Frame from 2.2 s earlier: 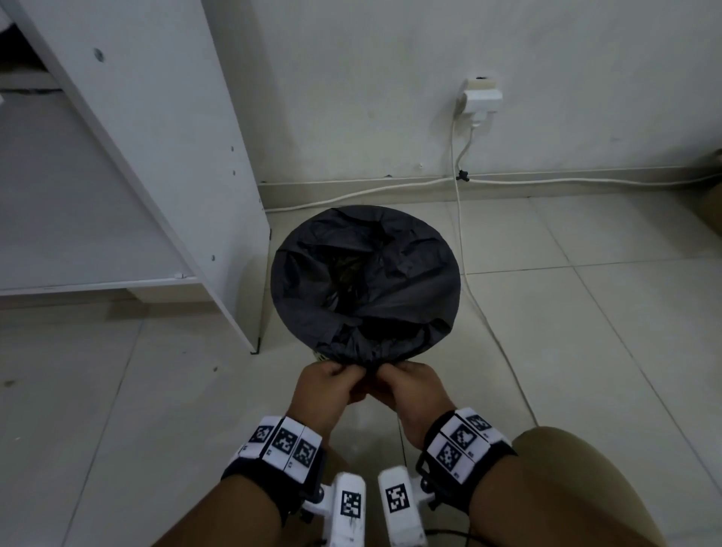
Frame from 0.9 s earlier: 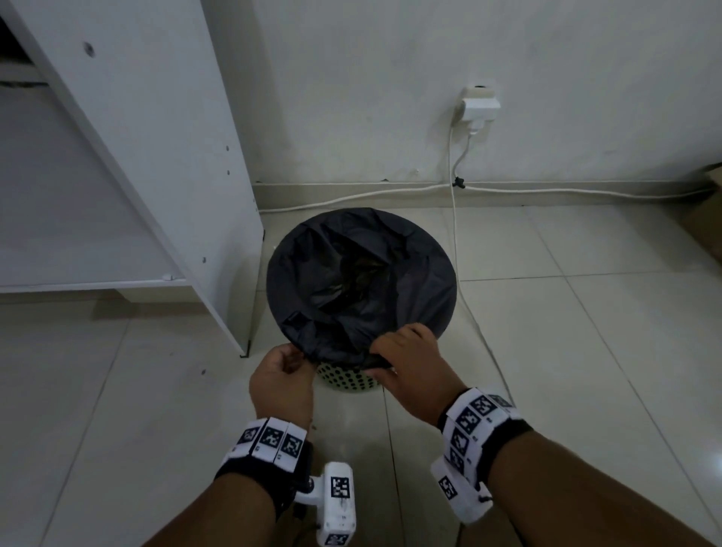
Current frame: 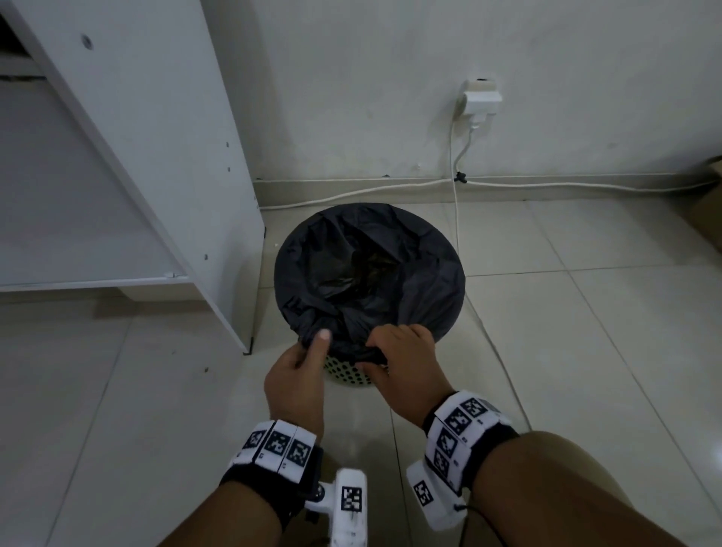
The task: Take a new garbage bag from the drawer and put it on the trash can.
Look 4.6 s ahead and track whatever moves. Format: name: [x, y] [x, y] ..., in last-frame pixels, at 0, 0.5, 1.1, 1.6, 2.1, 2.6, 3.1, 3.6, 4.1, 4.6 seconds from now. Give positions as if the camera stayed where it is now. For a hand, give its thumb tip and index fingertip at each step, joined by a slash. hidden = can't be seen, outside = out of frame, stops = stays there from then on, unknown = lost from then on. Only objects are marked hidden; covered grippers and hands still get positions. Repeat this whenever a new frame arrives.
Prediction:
green perforated trash can: [368, 295] [380, 295] stops
black garbage bag: [370, 282] [383, 282] stops
left hand: [318, 332]/[324, 338] [322, 323]/[322, 345] [322, 315]/[318, 319] [322, 313]/[321, 322] [326, 313]/[332, 333] [323, 316]/[304, 316] [325, 312]/[310, 313] [322, 312]/[329, 323] [322, 312]/[316, 307] [324, 309]/[320, 327]
right hand: [362, 364]/[373, 358] [394, 364]/[405, 355] [388, 362]/[407, 356] stops

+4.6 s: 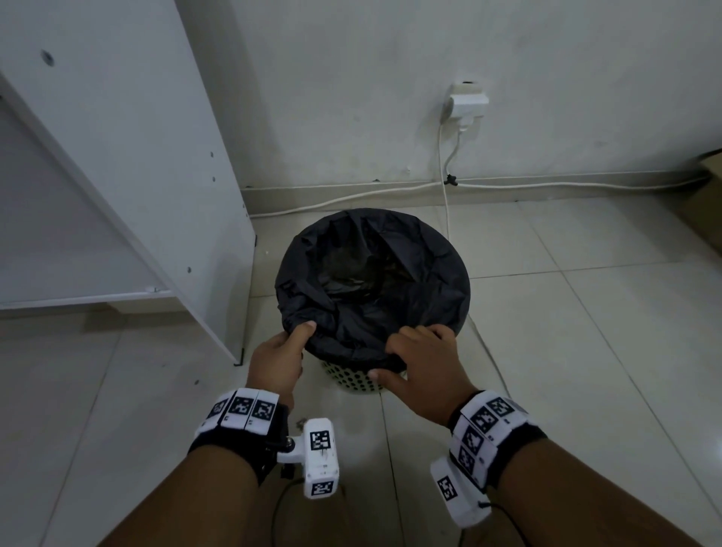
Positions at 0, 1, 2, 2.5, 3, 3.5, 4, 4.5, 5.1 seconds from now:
green perforated trash can: [371, 300] [370, 303] [352, 304] [352, 303] [351, 307] [348, 311] [341, 312] [337, 311] [333, 312]
black garbage bag: [372, 289] [371, 290] [352, 289] [352, 290] [352, 294] [349, 299] [341, 299] [337, 298] [333, 300]
left hand: [309, 319]/[307, 338] [314, 316]/[287, 328] [329, 340]/[329, 342] [307, 338]/[309, 332] [317, 345]/[315, 343] [307, 335]/[308, 337] [282, 338]/[280, 338] [301, 348]/[302, 349] [290, 341]/[291, 341]
right hand: [371, 370]/[395, 363] [385, 345]/[393, 351] [391, 348]/[392, 344] [408, 338]/[408, 337] [387, 362]/[388, 361] [396, 339]/[398, 342] [408, 336]/[407, 338] [385, 354]/[385, 347] [389, 351]/[388, 348]

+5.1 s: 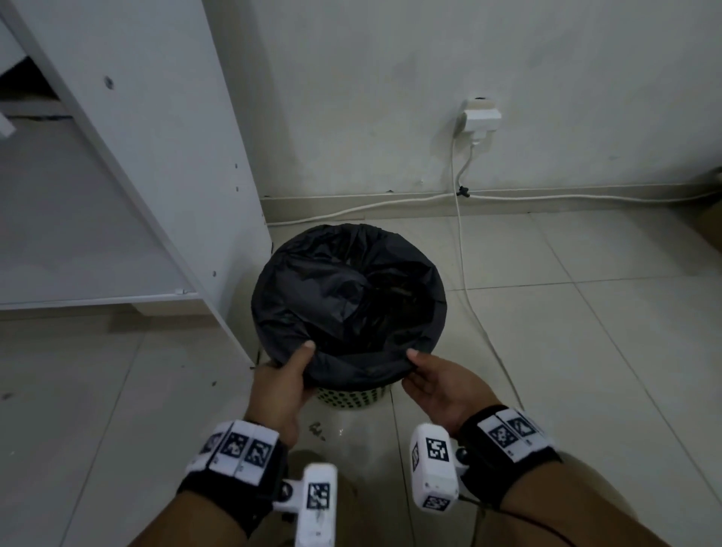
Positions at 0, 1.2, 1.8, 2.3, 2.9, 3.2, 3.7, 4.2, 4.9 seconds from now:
green perforated trash can: [350, 317] [371, 314] [379, 313] [388, 345] [377, 354] [360, 339] [364, 347] [356, 336] [352, 329]
black garbage bag: [350, 306] [371, 304] [379, 312] [388, 345] [386, 361] [370, 346] [381, 359] [364, 342] [352, 329]
left hand: [309, 344]/[309, 344] [319, 349]/[318, 337] [333, 382]/[322, 394] [289, 329]/[301, 318] [277, 362]/[288, 331] [264, 344]/[276, 319] [271, 348]/[281, 323] [261, 339]/[268, 313] [258, 323]/[269, 302]
right hand: [403, 356]/[403, 353] [438, 334]/[432, 338] [456, 347]/[455, 335] [478, 330]/[481, 319] [352, 293]/[320, 296] [344, 295]/[327, 302] [329, 312]/[319, 322] [357, 300]/[363, 304] [385, 296]/[394, 289]

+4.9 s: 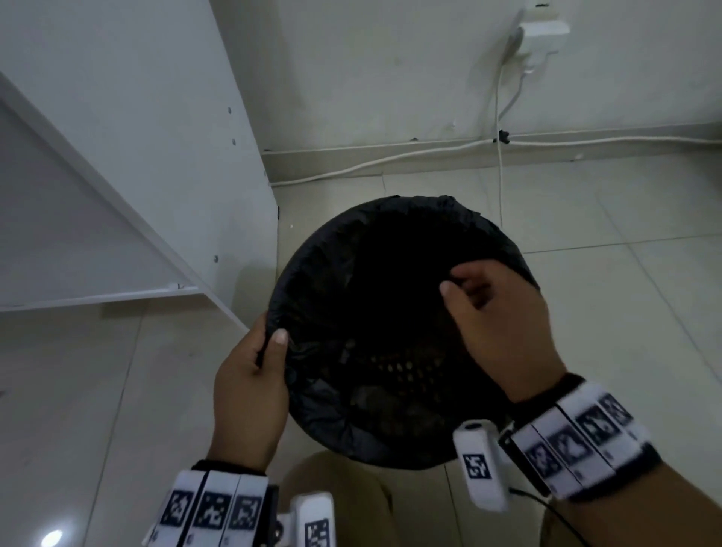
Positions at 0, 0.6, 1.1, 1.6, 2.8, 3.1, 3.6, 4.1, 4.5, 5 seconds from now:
green perforated trash can: [404, 332] [401, 338] [397, 331] [396, 322] [391, 338] [400, 330] [419, 319] [422, 328] [410, 320] [412, 325]
black garbage bag: [404, 332] [402, 338] [383, 335] [385, 325] [381, 340] [401, 330] [419, 319] [420, 332] [408, 326] [412, 335]
left hand: [282, 328]/[294, 299] [429, 317]/[418, 312] [444, 286]/[435, 295] [473, 283]/[441, 292] [415, 304]/[381, 266] [401, 293]/[398, 293] [309, 304]/[325, 280] [309, 324]/[319, 290] [299, 309]/[305, 276] [301, 316]/[309, 284]
right hand: [445, 285]/[455, 275] [518, 313]/[518, 311] [509, 304]/[518, 311] [511, 303]/[518, 306] [498, 298]/[508, 304] [506, 289]/[510, 288] [497, 274]/[538, 248] [331, 320]/[328, 333] [394, 290]/[394, 306] [388, 277]/[400, 285]

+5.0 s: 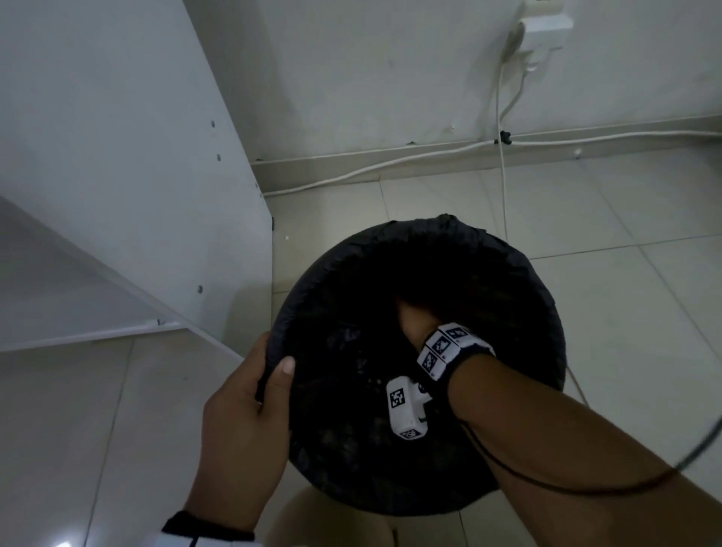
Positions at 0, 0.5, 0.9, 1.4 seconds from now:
green perforated trash can: [415, 364] [392, 321] [377, 299] [365, 329]
black garbage bag: [415, 364] [392, 322] [378, 300] [360, 311]
left hand: [291, 357]/[299, 322] [268, 315]/[280, 298] [262, 346]/[267, 307] [240, 397]/[221, 361]
right hand: [388, 295]/[401, 301] [519, 299]/[554, 266] [497, 314]/[479, 322] [487, 312]/[480, 330]

